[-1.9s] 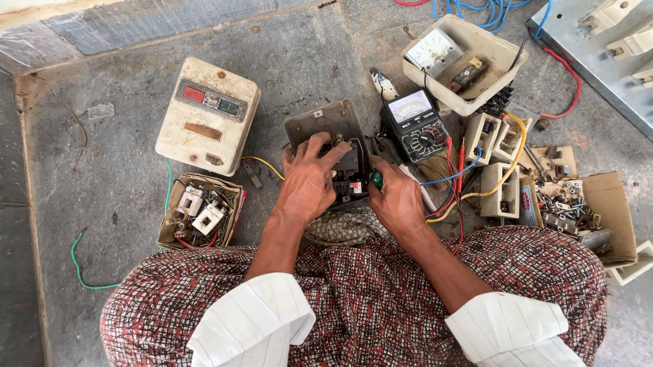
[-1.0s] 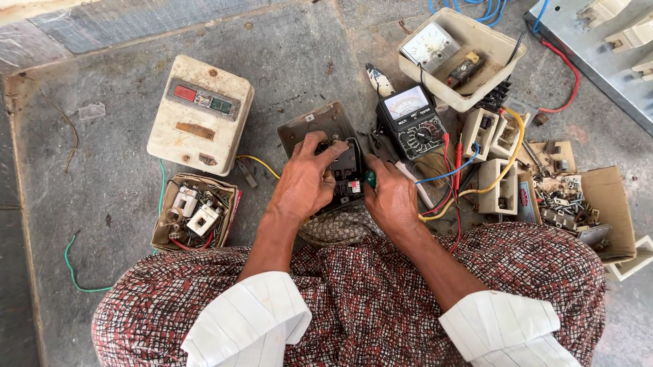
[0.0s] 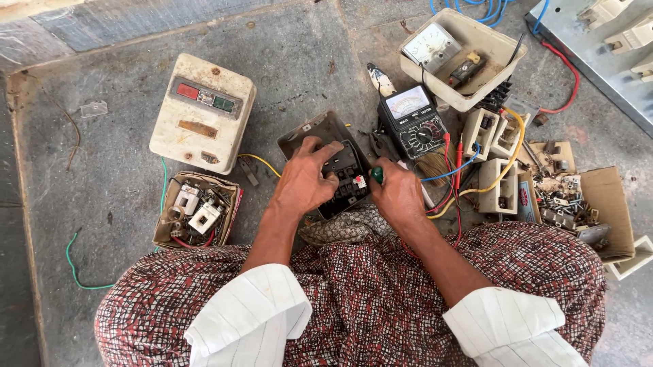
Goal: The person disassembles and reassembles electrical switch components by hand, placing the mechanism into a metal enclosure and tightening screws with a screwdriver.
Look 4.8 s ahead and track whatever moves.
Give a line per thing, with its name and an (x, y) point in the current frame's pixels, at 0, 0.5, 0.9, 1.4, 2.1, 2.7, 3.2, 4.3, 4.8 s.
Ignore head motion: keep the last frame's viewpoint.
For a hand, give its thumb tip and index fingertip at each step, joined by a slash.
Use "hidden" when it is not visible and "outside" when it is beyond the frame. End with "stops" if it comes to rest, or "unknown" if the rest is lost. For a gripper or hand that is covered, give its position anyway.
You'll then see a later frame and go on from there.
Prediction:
green-handled screwdriver: (377, 175) (376, 174) (375, 175) (375, 173) (378, 171) (423, 160) (373, 125) (357, 129) (357, 129)
black contactor switch mechanism: (342, 170) (342, 171) (341, 171) (341, 169) (325, 154) (333, 159) stops
left hand: (327, 179)/(338, 145) (330, 181)/(336, 146) (328, 182)/(338, 144) (328, 179)/(332, 144) (309, 158)/(309, 127) (321, 165)/(324, 134) (318, 165)/(316, 136) (311, 155)/(313, 133) (320, 165)/(312, 138)
right hand: (374, 180)/(375, 165) (373, 178)/(375, 168) (373, 177)/(374, 170) (372, 175)/(376, 168) (366, 170)/(377, 172) (433, 105)/(425, 126) (409, 76)/(398, 99) (372, 82)/(361, 110) (371, 82)/(363, 115)

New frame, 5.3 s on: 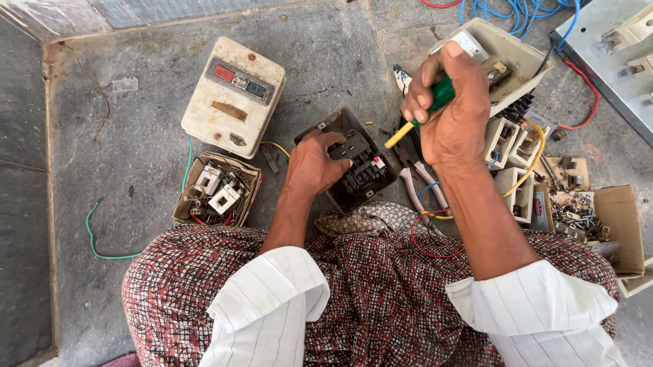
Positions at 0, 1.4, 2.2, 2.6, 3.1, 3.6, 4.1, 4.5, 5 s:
green-handled screwdriver: (417, 119) (369, 155) (373, 168) (374, 174) (376, 172) stops
rusty brown metal enclosure: (346, 161) (341, 140) (352, 135) stops
black contactor switch mechanism: (356, 159) (353, 145) (361, 150) (361, 155) (363, 155) (361, 152) stops
left hand: (347, 165)/(340, 137) (316, 139)/(300, 127) (334, 150)/(312, 113) (334, 152)/(316, 114) stops
right hand: (453, 53)/(430, 83) (339, 171)/(380, 122) (346, 178)/(387, 139) (347, 183)/(387, 146) (347, 180)/(388, 145) (344, 176)/(387, 141) stops

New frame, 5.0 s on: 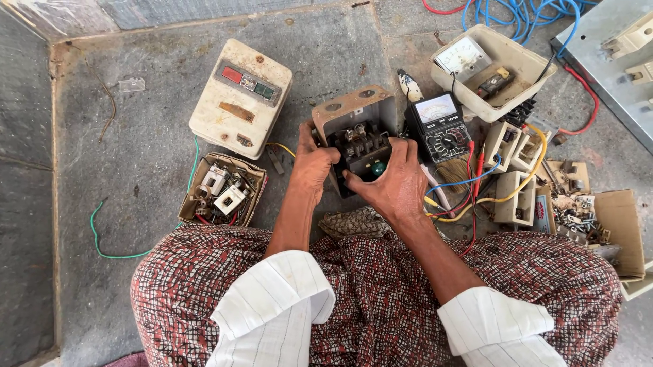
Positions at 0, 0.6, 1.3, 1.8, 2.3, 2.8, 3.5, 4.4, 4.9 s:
green-handled screwdriver: (377, 169) (378, 168) (374, 165) (373, 162) (372, 153) (385, 135) (411, 144) (453, 116) (465, 143)
rusty brown metal enclosure: (356, 137) (355, 135) (350, 137) (345, 135) (343, 134) (341, 134) (343, 134) (340, 140) (337, 141)
black contactor switch mechanism: (364, 152) (365, 150) (361, 148) (358, 147) (355, 145) (353, 149) (357, 148) (412, 116) (419, 141)
left hand: (336, 157)/(324, 119) (336, 156)/(322, 120) (332, 153)/(315, 118) (328, 148)/(316, 117) (346, 146)/(310, 120) (348, 148)/(309, 121) (346, 147)/(311, 118) (314, 148)/(305, 131) (318, 161)/(299, 139)
right hand: (349, 177)/(390, 139) (349, 174)/(392, 138) (346, 174)/(387, 134) (339, 174)/(383, 130) (337, 173)/(379, 125) (358, 146)/(378, 124) (387, 150)/(394, 130) (413, 119)/(434, 107) (432, 134)/(438, 138)

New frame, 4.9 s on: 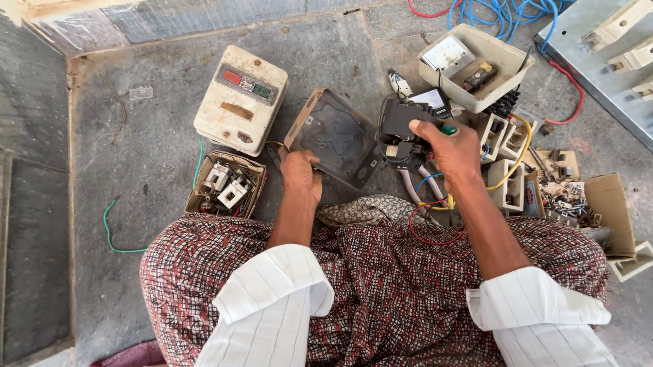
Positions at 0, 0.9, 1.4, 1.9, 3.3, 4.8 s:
green-handled screwdriver: (449, 133) (452, 145) (453, 146) (453, 149) (365, 150) (416, 168)
rusty brown metal enclosure: (332, 139) (334, 139) (333, 137) (335, 137) (336, 147) (339, 42)
black contactor switch mechanism: (406, 133) (409, 141) (408, 145) (409, 147) (353, 151) (349, 44)
left hand: (314, 158)/(296, 139) (318, 161)/(285, 149) (317, 160)/(282, 150) (317, 159)/(284, 150) (330, 136)/(310, 131) (334, 31)/(289, 44)
right hand: (417, 125)/(425, 130) (421, 136)/(427, 141) (423, 143)/(431, 133) (423, 150)/(433, 130) (343, 169)/(367, 126) (394, 159)/(400, 143)

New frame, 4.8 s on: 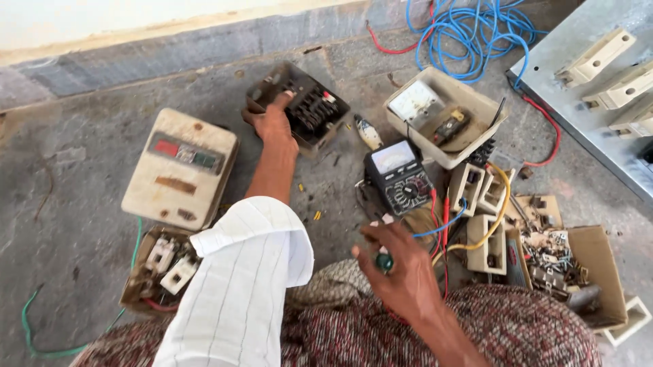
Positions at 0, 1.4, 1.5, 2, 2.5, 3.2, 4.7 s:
green-handled screwdriver: (384, 262) (367, 283) (366, 285) (373, 288) (378, 274) (374, 263) (314, 219)
rusty brown metal enclosure: (297, 106) (343, 78) stops
black contactor switch mechanism: (309, 105) (347, 77) stops
cream starter cover with red and green buttons: (180, 169) (192, 172) (203, 177) (293, 218) (253, 209) (193, 194) (180, 184)
grey metal starter base with contactor: hidden hidden hidden (228, 222) (256, 311) (256, 311) (240, 245)
left hand: (289, 97)/(245, 108) (229, 189)/(164, 129) (240, 193)/(177, 133) (332, 227)/(266, 170) (259, 203)/(197, 192) (229, 186)/(146, 169) (241, 206)/(223, 188)
right hand: (358, 252)/(364, 232) (343, 271)/(344, 252) (342, 273)/(341, 255) (350, 272)/(353, 261) (358, 264)/(365, 256) (351, 256)/(354, 242) (321, 229)/(308, 206)

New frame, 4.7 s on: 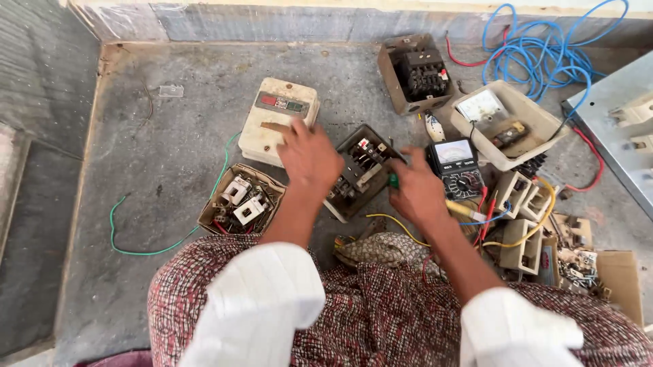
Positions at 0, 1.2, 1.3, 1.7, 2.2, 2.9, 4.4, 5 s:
green-handled screwdriver: (394, 181) (407, 183) (422, 177) (414, 178) (431, 174) (422, 150) (401, 141) (405, 122)
small black relay with red button: (369, 152) (398, 180) (408, 174) (396, 172) (408, 163) (409, 148) hidden (402, 152)
left hand: (328, 155)/(313, 136) (356, 176)/(310, 148) (369, 180)/(313, 148) (374, 188)/(331, 153) (370, 185)/(337, 152) (350, 174)/(354, 150) (389, 173)/(383, 164) (392, 152)/(390, 142)
right hand: (397, 191)/(391, 168) (385, 190)/(400, 174) (397, 183)/(410, 173) (389, 191)/(404, 153) (395, 176)/(420, 145) (395, 161)/(432, 139) (418, 89)/(406, 122) (435, 70)/(411, 99)

